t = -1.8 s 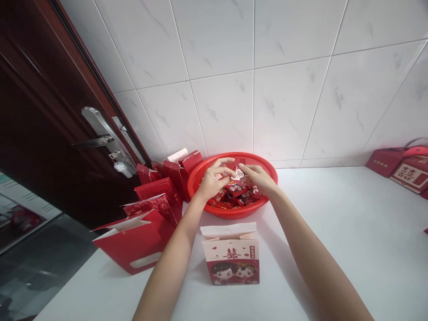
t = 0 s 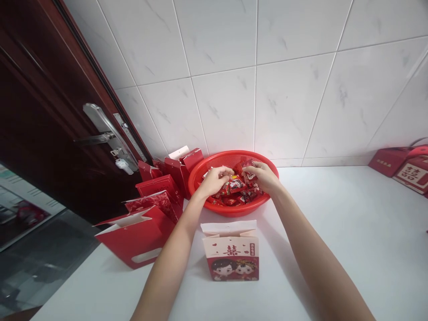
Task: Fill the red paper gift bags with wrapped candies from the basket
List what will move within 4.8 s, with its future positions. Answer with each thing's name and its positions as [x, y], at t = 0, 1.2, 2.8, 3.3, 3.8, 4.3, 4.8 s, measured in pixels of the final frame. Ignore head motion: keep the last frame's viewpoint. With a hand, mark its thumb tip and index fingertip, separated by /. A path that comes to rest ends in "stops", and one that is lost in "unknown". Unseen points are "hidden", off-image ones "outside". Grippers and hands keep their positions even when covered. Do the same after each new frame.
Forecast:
handful of red wrapped candies: [248, 170] [247, 172] [247, 165] [246, 164] [249, 162] stops
left hand: [230, 178]/[234, 176] [224, 190]/[224, 190] [230, 203]/[233, 195] [227, 206]/[238, 191] [230, 201]/[236, 191] [239, 176]/[239, 167] [238, 169]/[233, 163]
right hand: [242, 169]/[247, 170] [241, 170]/[245, 170] [245, 167]/[251, 165] [245, 167]/[251, 164] [247, 164]/[253, 162] [251, 162]/[255, 160] [252, 161]/[255, 161]

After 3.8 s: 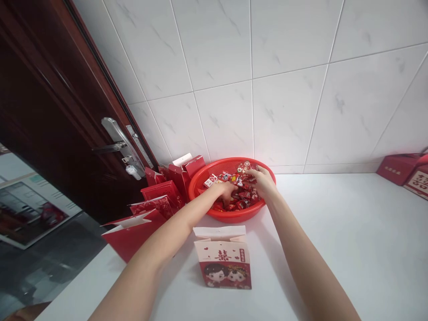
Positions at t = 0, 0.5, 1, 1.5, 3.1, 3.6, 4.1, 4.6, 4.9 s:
left hand: [229, 207]/[236, 197] [236, 182]/[237, 174] [236, 175]/[232, 169] [232, 179]/[242, 161] [229, 190]/[229, 183] [236, 171]/[235, 168] [237, 168]/[235, 167] stops

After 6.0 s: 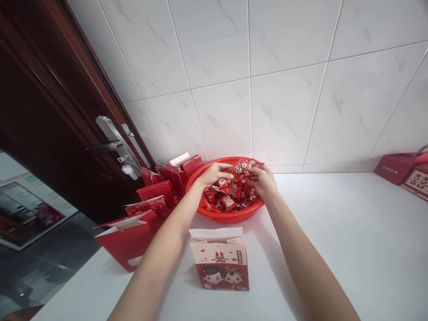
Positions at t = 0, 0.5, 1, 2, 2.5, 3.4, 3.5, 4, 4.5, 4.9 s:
left hand: [235, 180]/[238, 171] [223, 169]/[223, 173] [230, 189]/[227, 178] [235, 174]/[236, 173] [238, 167]/[234, 162] [239, 172]/[241, 158] [238, 170]/[239, 156] [240, 169]/[240, 161] [241, 165]/[239, 164] [241, 166]/[238, 166]

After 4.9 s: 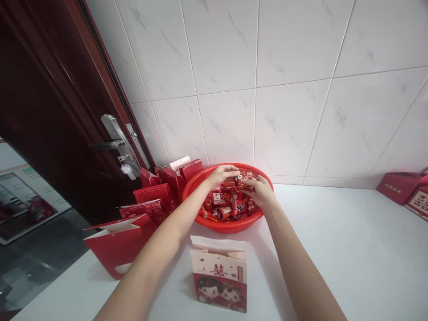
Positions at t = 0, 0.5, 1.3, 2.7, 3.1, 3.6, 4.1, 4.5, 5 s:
handful of red wrapped candies: [246, 178] [249, 177] [250, 176] [252, 175] stops

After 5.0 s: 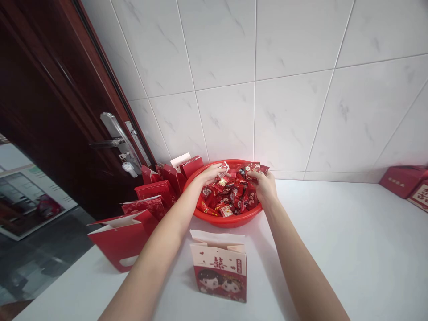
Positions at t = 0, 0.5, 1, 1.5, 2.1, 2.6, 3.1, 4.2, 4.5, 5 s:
left hand: [231, 170]/[227, 171] [226, 186]/[230, 172] [232, 179]/[226, 175] [232, 164]/[225, 168] [235, 154]/[233, 167] [246, 211]/[253, 204] [235, 195]/[234, 184] [225, 175]/[226, 169] [216, 172]/[221, 163] [201, 228]/[211, 224]
right hand: [248, 172]/[253, 169] [247, 173]/[252, 169] [247, 173]/[252, 169] [245, 174]/[251, 169] [244, 172]/[251, 169] [257, 168]/[266, 168] [255, 169]/[263, 168] [252, 170]/[259, 168] [251, 171]/[258, 168] [250, 171]/[256, 169]

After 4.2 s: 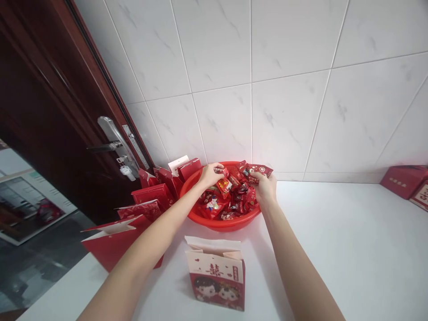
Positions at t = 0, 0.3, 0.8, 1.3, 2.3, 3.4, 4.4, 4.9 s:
paper gift bag with cartoon couple: [216, 275] [216, 275] [216, 275] [217, 262] [219, 271] [219, 272] [220, 272] [226, 257]
handful of red wrapped candies: [256, 171] [254, 171] [253, 173] [246, 167] [219, 231] [213, 229] [214, 259] hidden
left hand: [223, 178]/[224, 171] [214, 175]/[219, 165] [195, 235]/[205, 230] [209, 245]/[198, 261] [206, 275]/[220, 235] [208, 270]/[209, 237] [208, 274]/[215, 244] [220, 238]/[228, 231]
right hand: [250, 173]/[257, 170] [249, 173]/[256, 170] [247, 173]/[254, 171] [236, 175]/[241, 165] [218, 235]/[211, 248] [197, 250]/[206, 246] [188, 235]/[188, 230] [196, 213]/[198, 208]

